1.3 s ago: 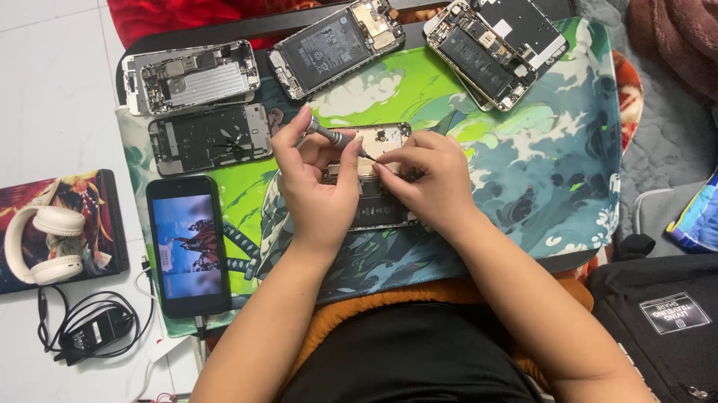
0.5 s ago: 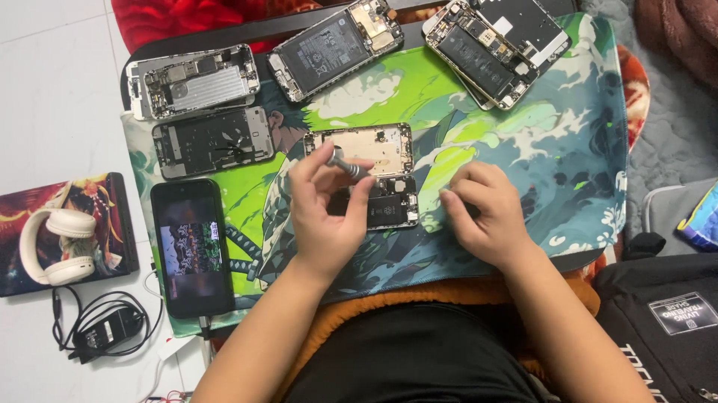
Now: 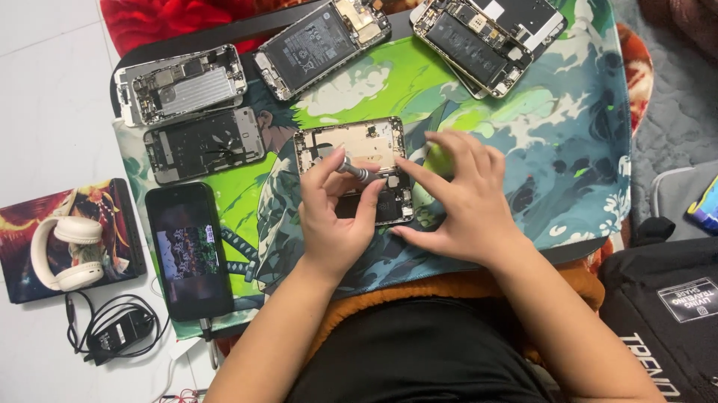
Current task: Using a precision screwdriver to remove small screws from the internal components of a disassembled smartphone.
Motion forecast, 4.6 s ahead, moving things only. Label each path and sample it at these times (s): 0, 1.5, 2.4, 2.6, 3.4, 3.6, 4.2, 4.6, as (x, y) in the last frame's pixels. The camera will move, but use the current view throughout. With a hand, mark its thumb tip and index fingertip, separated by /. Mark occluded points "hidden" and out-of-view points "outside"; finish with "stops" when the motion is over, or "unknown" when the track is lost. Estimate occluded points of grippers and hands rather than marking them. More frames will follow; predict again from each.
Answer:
gray precision screwdriver: (358, 170) hidden hidden (399, 190) hidden hidden hidden (393, 196)
left hand: (381, 182)/(341, 147) (392, 204)/(402, 187) (398, 201)/(403, 192) (410, 197)/(408, 194) (420, 209)/(404, 191) (400, 202)/(402, 192) (399, 200)/(406, 190) (395, 199)/(395, 185)
right hand: (392, 227)/(396, 161) (400, 222)/(400, 163) (400, 221)/(396, 161) (401, 217)/(399, 164) (405, 220)/(398, 160) (402, 220)/(399, 162) stops

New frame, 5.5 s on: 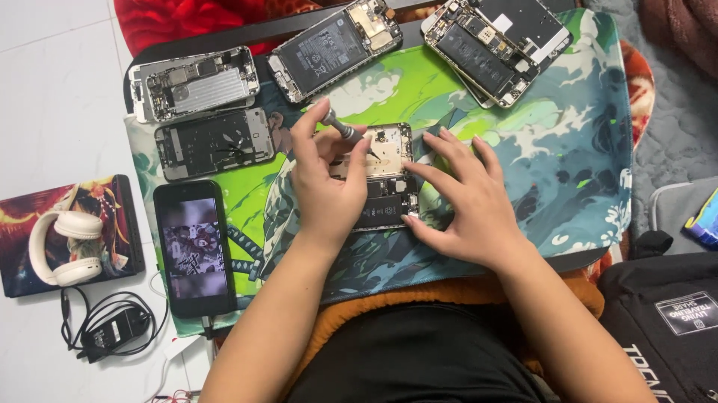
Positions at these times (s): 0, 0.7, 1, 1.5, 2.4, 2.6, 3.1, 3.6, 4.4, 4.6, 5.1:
gray precision screwdriver: (348, 132) (345, 135) (336, 142) (331, 141) (329, 141) (330, 143) (339, 164) (389, 210) (413, 217) (419, 218) (414, 214)
left hand: (364, 147)/(327, 105) (361, 148)/(323, 107) (356, 152)/(307, 114) (351, 149)/(300, 111) (349, 149)/(296, 113) (349, 149)/(298, 113) (362, 174)/(309, 135) (401, 220)/(379, 187) (410, 233)/(416, 225) (420, 230)/(421, 223) (410, 230)/(421, 221)
right hand: (411, 218)/(406, 164) (413, 216)/(411, 164) (393, 184)/(392, 162) (378, 166)/(381, 165) (375, 166)/(377, 167) (374, 166)/(378, 167) (402, 217)/(398, 167) (419, 235)/(409, 200) (429, 237)/(411, 195) stops

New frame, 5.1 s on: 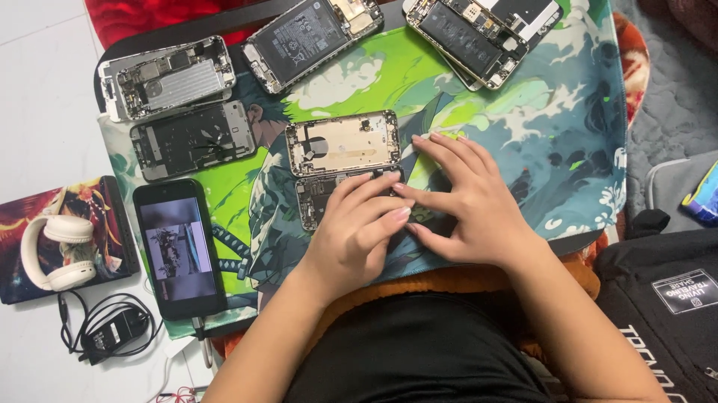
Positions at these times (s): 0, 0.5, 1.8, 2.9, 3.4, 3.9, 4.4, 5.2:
gray precision screwdriver: (397, 206) (392, 202) (331, 186) (323, 125) (304, 136) stops
left hand: (395, 222)/(401, 214) (412, 213)/(394, 208) (357, 193)/(305, 174) (341, 130)/(295, 102) (324, 143)/(270, 116) stops
right hand: (414, 227)/(399, 187) (417, 225)/(394, 187) (414, 225)/(391, 187) (413, 229)/(393, 193) (361, 171)/(361, 145) (357, 156)/(362, 155) stops

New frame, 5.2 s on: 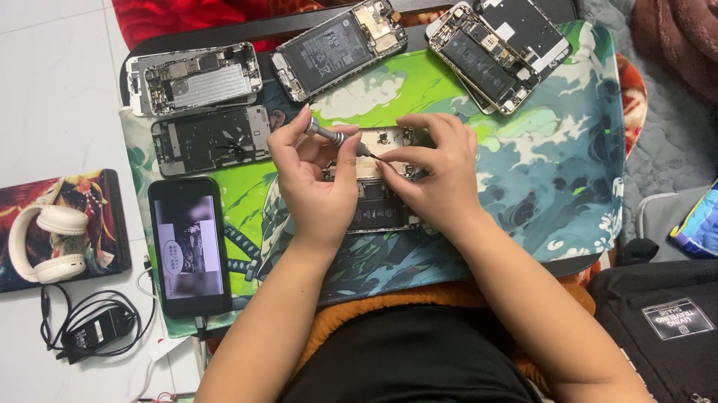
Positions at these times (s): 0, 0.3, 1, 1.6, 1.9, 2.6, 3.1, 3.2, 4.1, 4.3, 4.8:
gray precision screwdriver: (338, 138) (338, 138) (337, 137) (338, 138) (338, 138) (339, 137) (353, 149) (369, 157) (404, 165) (405, 166) (427, 184)
left hand: (357, 139)/(309, 113) (356, 139)/(307, 113) (356, 139)/(307, 112) (357, 139)/(309, 113) (357, 140)/(308, 113) (358, 139)/(309, 112) (371, 152)/(325, 121) (390, 166)/(352, 131) (416, 176)/(398, 140) (417, 175)/(401, 140) (435, 190)/(439, 164)
right hand: (380, 160)/(384, 160) (380, 161)/(384, 162) (380, 161)/(384, 160) (378, 161)/(387, 162) (379, 162)/(386, 161) (380, 160)/(385, 162) (419, 201)/(423, 168) (422, 229)/(426, 178) (414, 224)/(420, 180) (413, 224)/(421, 182) (413, 222)/(421, 186)

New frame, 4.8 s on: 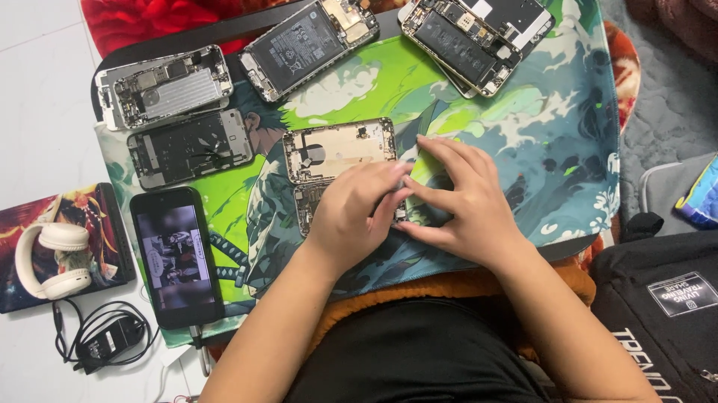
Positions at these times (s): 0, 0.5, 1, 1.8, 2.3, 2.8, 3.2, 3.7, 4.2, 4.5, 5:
gray precision screwdriver: (399, 182) hidden hidden hidden hidden (323, 149) (330, 136) (338, 143) (337, 154) (342, 156) (342, 157)
left hand: (411, 187)/(407, 161) (407, 194)/(431, 178) (417, 189)/(419, 175) (422, 193)/(417, 170) (415, 191)/(424, 176) (338, 155)/(289, 122) (347, 142)/(307, 107) (355, 150)/(316, 112) (363, 163)/(307, 126) (367, 163)/(314, 126) (367, 164)/(317, 127)
right hand: (396, 219)/(400, 182) (398, 216)/(411, 194) (399, 215)/(408, 195) (401, 217)/(407, 194) (398, 216)/(409, 193) (397, 221)/(402, 186) (397, 219)/(400, 186) (400, 220)/(402, 182) (381, 182)/(382, 172) stops

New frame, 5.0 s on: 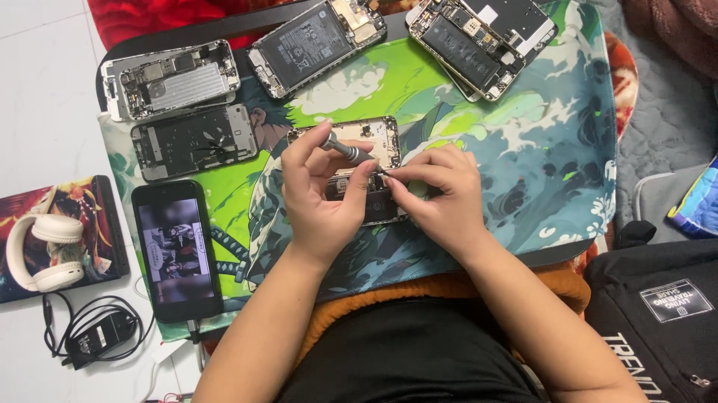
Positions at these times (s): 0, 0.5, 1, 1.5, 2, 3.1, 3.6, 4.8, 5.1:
gray precision screwdriver: (351, 153) (353, 153) (349, 154) (348, 153) (340, 162) (357, 166) hidden (364, 170) (358, 166)
left hand: (375, 162)/(328, 122) (376, 163)/(329, 123) (374, 163)/(327, 124) (371, 165)/(323, 124) (357, 171)/(318, 137) (369, 173)/(352, 144) (378, 173)/(383, 157) (380, 170)/(371, 150) (376, 172)/(352, 147)
right hand: (390, 178)/(388, 170) (390, 179)/(390, 173) (388, 182)/(390, 174) (390, 184)/(392, 168) (393, 226)/(396, 166) (391, 221)/(395, 163) stops

